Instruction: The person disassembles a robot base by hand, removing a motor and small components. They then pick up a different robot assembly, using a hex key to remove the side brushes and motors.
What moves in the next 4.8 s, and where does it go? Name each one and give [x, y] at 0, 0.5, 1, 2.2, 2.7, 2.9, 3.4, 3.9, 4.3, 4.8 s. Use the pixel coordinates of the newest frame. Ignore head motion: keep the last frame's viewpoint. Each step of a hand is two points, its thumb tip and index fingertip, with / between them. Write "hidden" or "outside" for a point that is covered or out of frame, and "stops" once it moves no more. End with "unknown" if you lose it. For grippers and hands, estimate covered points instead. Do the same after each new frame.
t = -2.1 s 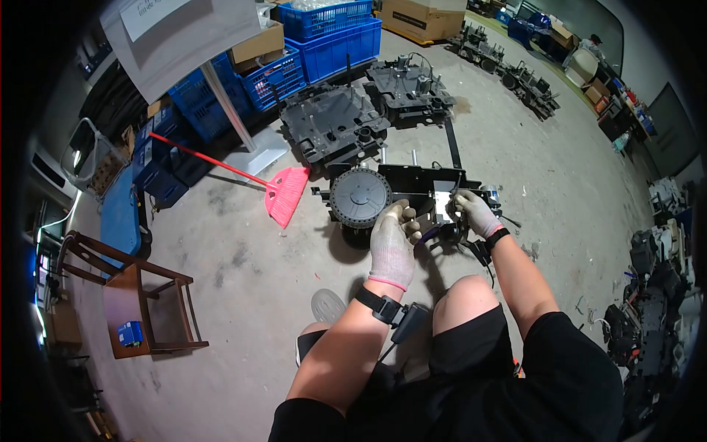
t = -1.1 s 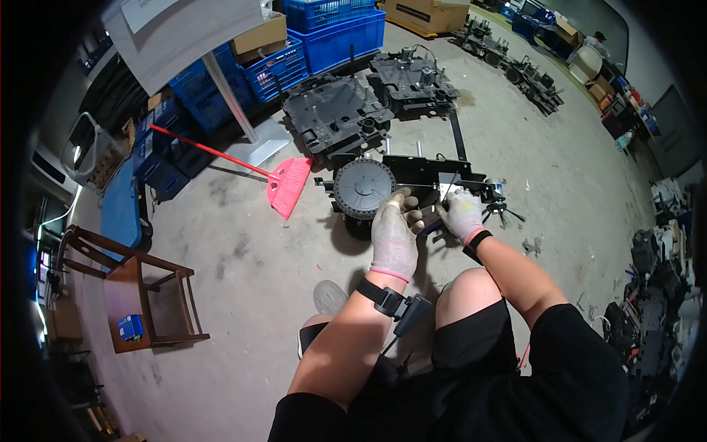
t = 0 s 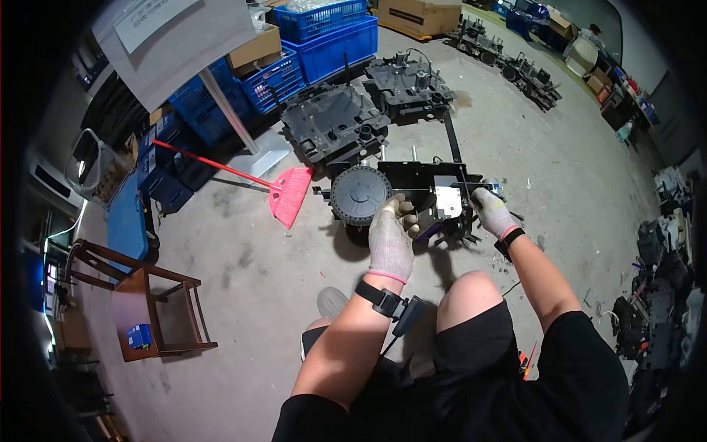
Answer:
thin metal hex key: [475, 185] [465, 187] [453, 187] [463, 189] [462, 191] [461, 188] [464, 195] hidden hidden hidden
left hand: [393, 201]/[400, 197] [394, 202]/[402, 198] [388, 203]/[398, 197] [402, 202]/[410, 197] [409, 202]/[417, 198] [411, 202]/[419, 198] [464, 193]/[463, 198] [464, 188]/[466, 196] [463, 194]/[469, 201] [473, 192]/[479, 215]
right hand: [472, 203]/[476, 201] [469, 201]/[468, 190] [459, 202]/[456, 190] [467, 191]/[469, 201] [468, 194]/[470, 193] [467, 196]/[471, 193] [471, 197]/[474, 193] [458, 148]/[462, 153] [453, 150]/[454, 158] [445, 151]/[449, 158]

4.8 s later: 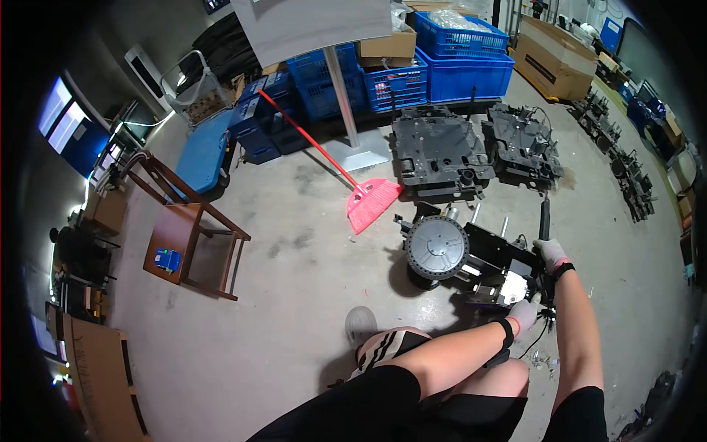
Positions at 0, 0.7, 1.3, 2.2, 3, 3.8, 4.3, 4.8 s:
left hand: [540, 292]/[533, 316] [535, 284]/[537, 301] [521, 285]/[528, 297] [536, 288]/[523, 298] [533, 283]/[528, 290] [536, 288]/[531, 291] [536, 278]/[541, 293] [537, 285]/[539, 299]

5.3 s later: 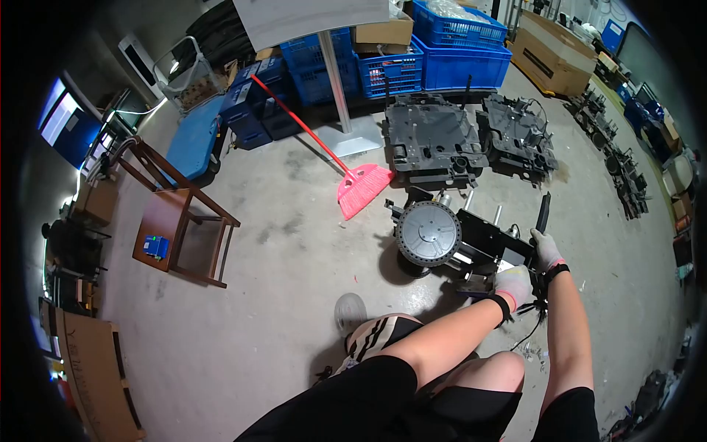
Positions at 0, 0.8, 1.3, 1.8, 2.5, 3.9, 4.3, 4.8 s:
left hand: [525, 278]/[520, 281] [531, 268]/[527, 281] [533, 270]/[534, 280] [534, 275]/[535, 282] [533, 270]/[533, 276] stops

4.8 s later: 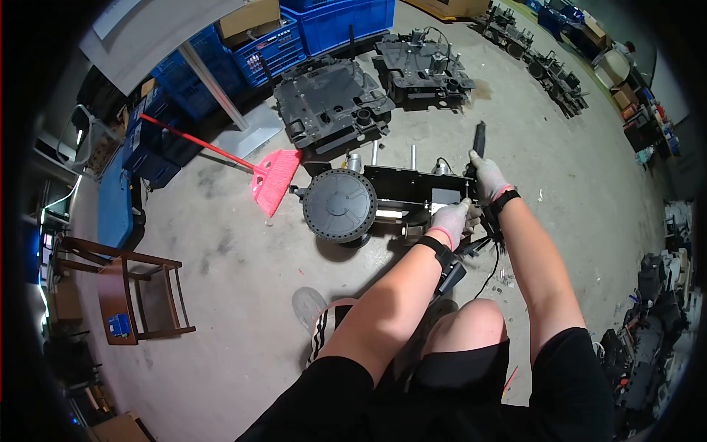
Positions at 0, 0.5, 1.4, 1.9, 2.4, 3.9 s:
long black bar: [478, 147] [542, 189] hidden hidden hidden hidden
thin metal hex key: [467, 196] hidden hidden hidden hidden [290, 176]
left hand: [467, 200]/[475, 208] [467, 200]/[474, 209] [423, 216]/[429, 230] [396, 206]/[404, 212] [382, 224]/[387, 222] [294, 195]/[310, 195]
right hand: [469, 152]/[467, 165] [546, 200]/[536, 205] [527, 359]/[520, 356] [612, 407]/[607, 394] [527, 267]/[521, 257] [458, 179]/[458, 178]

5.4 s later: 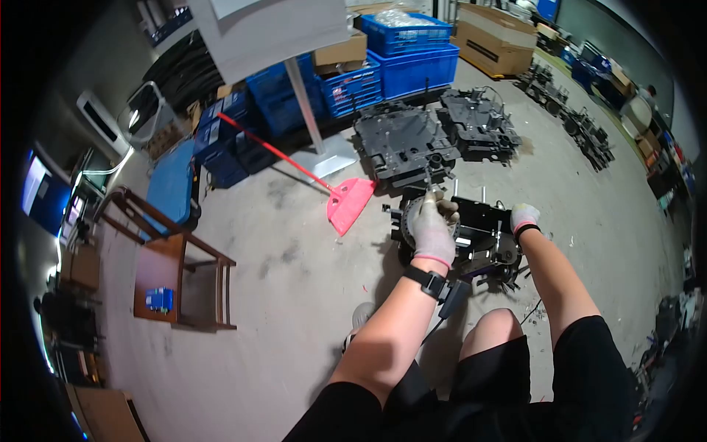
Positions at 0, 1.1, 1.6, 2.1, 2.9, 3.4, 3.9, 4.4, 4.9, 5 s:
black wheeled robot base: [466, 230] [468, 228] [468, 228] [468, 228] [468, 228] [468, 228] [468, 228] [461, 228] [449, 232] [448, 232]
thin metal hex key: [429, 179] hidden hidden hidden [481, 265] [505, 271] [526, 275] [545, 258] [560, 243] [559, 244]
left hand: [429, 193]/[442, 194] [435, 205]/[439, 208] [453, 228]/[457, 235] [536, 270]/[539, 255] [471, 257]/[474, 265] [490, 237]/[495, 243] [519, 260]/[513, 249] [547, 245]/[542, 240] [536, 239]/[532, 245] [535, 242]/[536, 248]
right hand: [516, 213]/[516, 214] [550, 361]/[545, 366] outside [624, 362]/[622, 355] [493, 273]/[490, 267] [546, 266]/[536, 264] [534, 276]/[529, 286] [561, 244]/[557, 240] [572, 239]/[571, 244] [571, 241]/[570, 245]

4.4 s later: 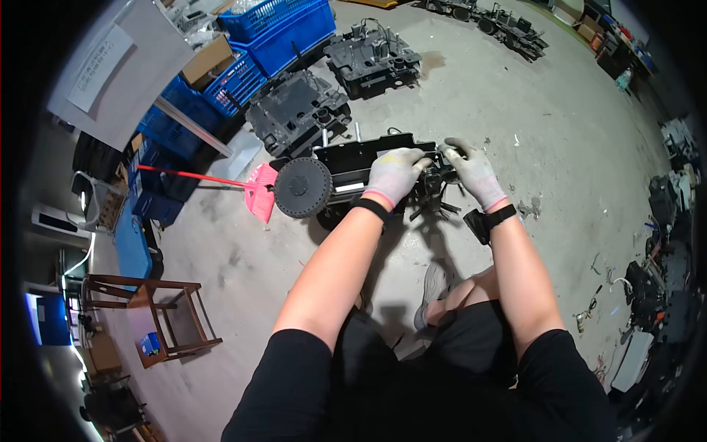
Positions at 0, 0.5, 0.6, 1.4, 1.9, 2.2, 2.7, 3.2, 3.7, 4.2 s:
thin metal hex key: [431, 178] [455, 152] [455, 153] [446, 150] [454, 161] [446, 164] [427, 149] [422, 151] [416, 153] [445, 162]
left hand: [426, 162]/[421, 159] [426, 157]/[427, 165] [428, 160]/[435, 167] [439, 166]/[438, 164] [437, 166]/[437, 162] [437, 164]/[438, 160] [437, 163]/[435, 164] [423, 171]/[431, 165] [428, 169]/[438, 174] [426, 174]/[436, 184]
right hand: [448, 154]/[447, 150] [468, 143]/[473, 147] [468, 144]/[474, 149] [463, 145]/[470, 150] [470, 154]/[475, 158] [454, 151]/[459, 151] [446, 144]/[452, 151] [404, 163]/[410, 162] [427, 143]/[429, 143] [458, 160]/[459, 160]

